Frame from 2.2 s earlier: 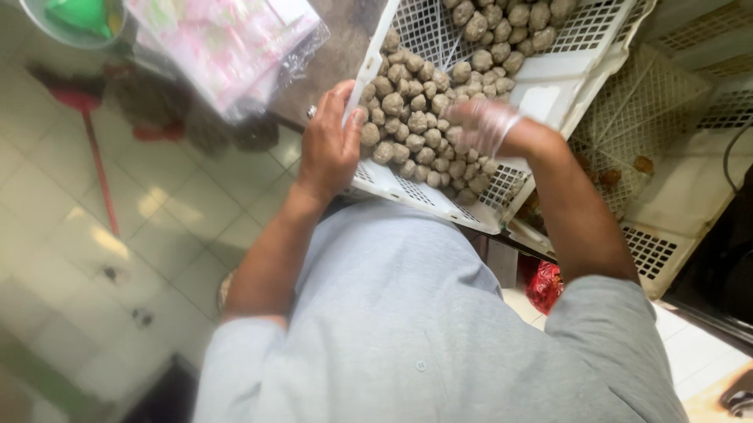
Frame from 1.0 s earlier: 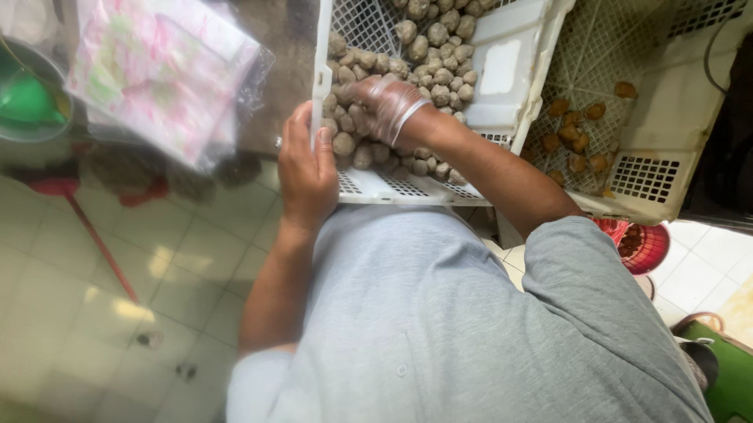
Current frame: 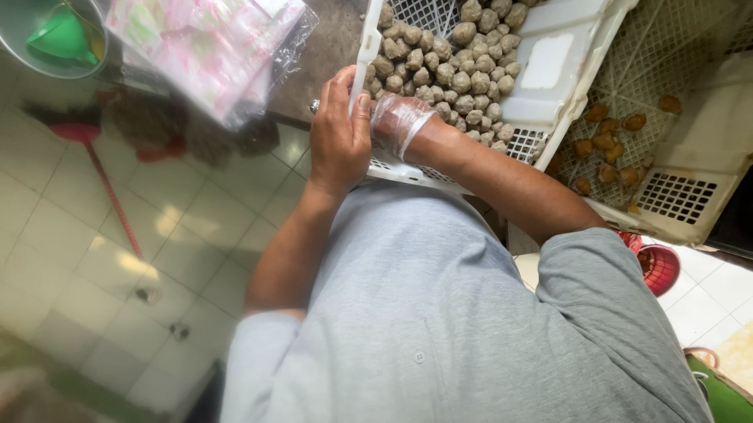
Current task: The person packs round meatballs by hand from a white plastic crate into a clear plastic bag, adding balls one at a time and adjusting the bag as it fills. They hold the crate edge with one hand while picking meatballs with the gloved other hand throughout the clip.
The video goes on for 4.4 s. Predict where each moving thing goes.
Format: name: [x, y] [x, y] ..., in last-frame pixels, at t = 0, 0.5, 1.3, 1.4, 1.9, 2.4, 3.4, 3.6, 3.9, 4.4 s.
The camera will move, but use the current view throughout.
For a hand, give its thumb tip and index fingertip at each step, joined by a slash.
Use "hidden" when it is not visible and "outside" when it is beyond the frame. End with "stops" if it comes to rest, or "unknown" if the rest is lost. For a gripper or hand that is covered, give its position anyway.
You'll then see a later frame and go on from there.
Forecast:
white plastic crate: [476, 73] [477, 71] [485, 53] [485, 52] [479, 64] [478, 67] [482, 68] [482, 66] stops
right hand: [368, 135]/[363, 130] [365, 112]/[359, 98] [443, 5]/outside outside [409, 59]/[415, 32] [430, 126]/[425, 112] [418, 62]/[412, 53] [430, 76]/[414, 59] [410, 51]/[418, 48] [381, 62]/[383, 50]

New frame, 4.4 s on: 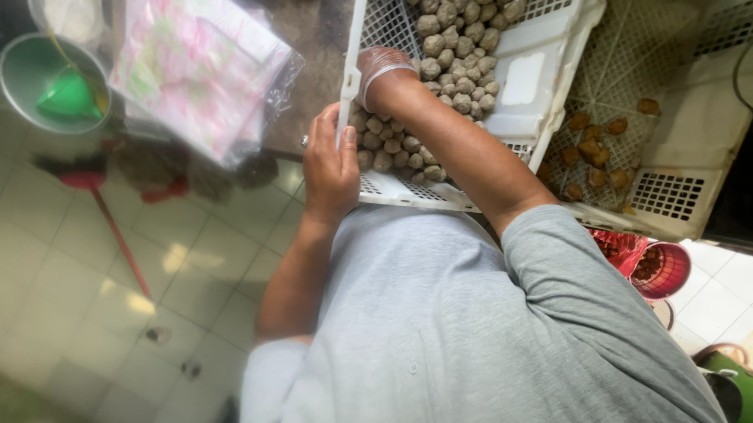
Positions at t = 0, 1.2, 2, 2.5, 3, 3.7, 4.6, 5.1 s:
right hand: [366, 93]/[366, 82] [423, 3]/outside outside/[427, 17] unknown

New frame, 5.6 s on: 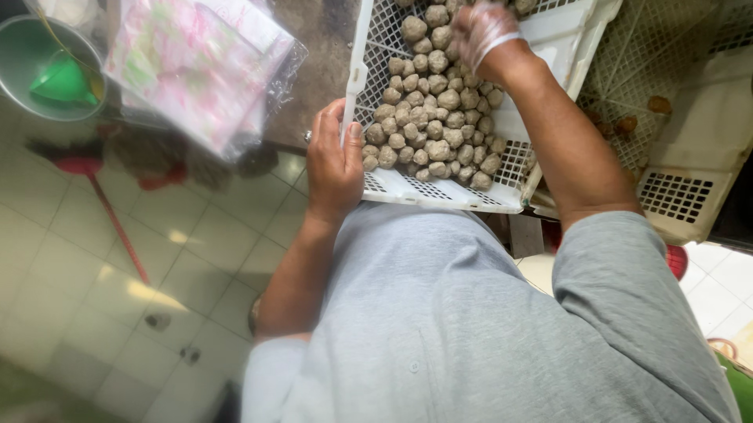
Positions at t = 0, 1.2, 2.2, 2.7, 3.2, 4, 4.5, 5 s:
white plastic crate: [461, 87] [463, 87] [458, 94] [456, 91] [466, 70] [468, 73] [464, 82] [463, 83]
right hand: [454, 44]/[452, 38] [482, 35]/[478, 3] [478, 169]/[471, 153] [469, 91]/[461, 76] [462, 87]/[448, 64] [452, 4]/outside [444, 68]/[450, 58] [421, 78]/[409, 55]

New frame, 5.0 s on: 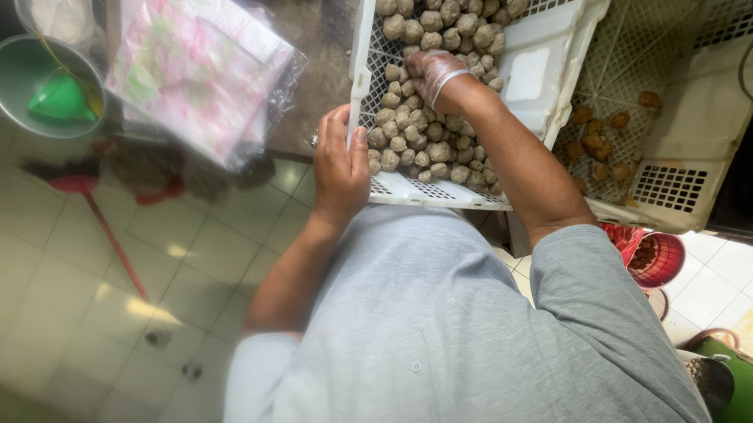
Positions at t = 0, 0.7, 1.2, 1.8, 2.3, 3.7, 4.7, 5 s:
right hand: [416, 83]/[404, 61] [410, 141]/[406, 117] [417, 133]/[393, 106] [370, 140]/[362, 124] [361, 146]/[361, 142] unknown

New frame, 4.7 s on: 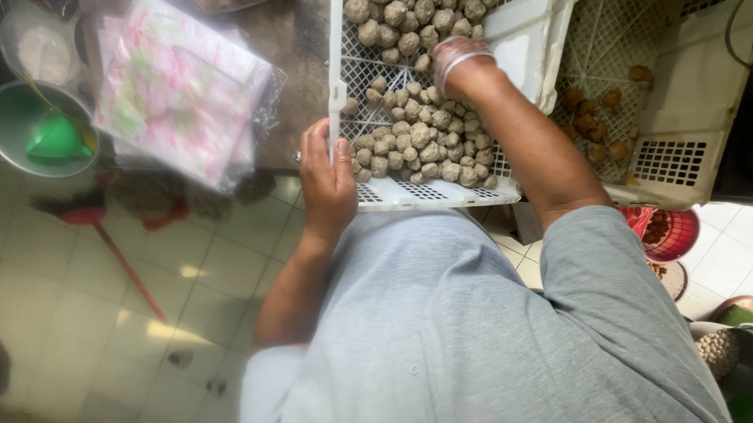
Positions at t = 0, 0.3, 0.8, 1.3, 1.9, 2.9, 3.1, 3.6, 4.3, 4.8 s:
white plastic crate: [435, 87] [440, 84] [438, 87] [431, 98] [433, 101] [439, 90] [431, 95] [437, 91] [437, 96] [434, 103]
right hand: [453, 77]/[440, 57] [436, 76]/[427, 54] [490, 27]/[491, 23] [475, 92]/[468, 75] [422, 154]/[413, 134] [446, 28]/[439, 3] [414, 114]/[418, 105] [402, 130]/[401, 117] [410, 121]/[405, 102] [404, 145]/[379, 119]

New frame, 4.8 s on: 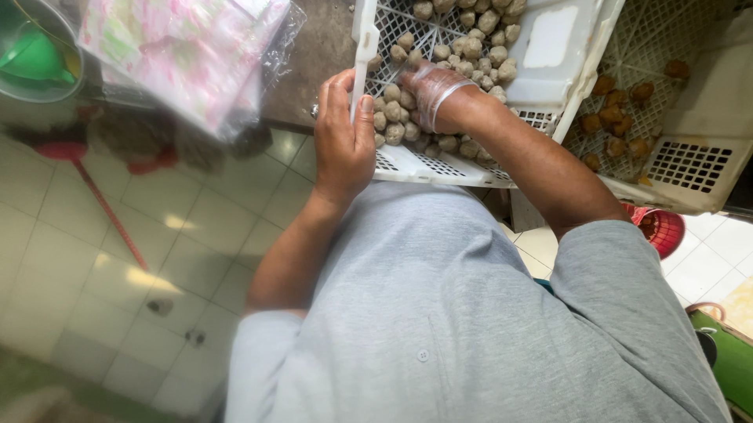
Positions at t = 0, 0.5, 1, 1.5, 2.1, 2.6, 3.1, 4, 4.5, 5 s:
white plastic crate: [473, 68] [471, 69] [477, 51] [483, 39] [476, 60] [472, 69] [471, 74] [476, 68] [484, 49] [481, 60]
handful of grey meatballs: hidden [439, 82] [461, 17] outside hidden hidden hidden hidden hidden hidden
right hand: [422, 114]/[399, 81] [433, 90]/[418, 68] [408, 94]/[398, 75] outside [481, 58]/[483, 29] [403, 119]/[392, 93] [452, 146]/[419, 112] [407, 136]/[393, 113] outside [463, 6]/outside

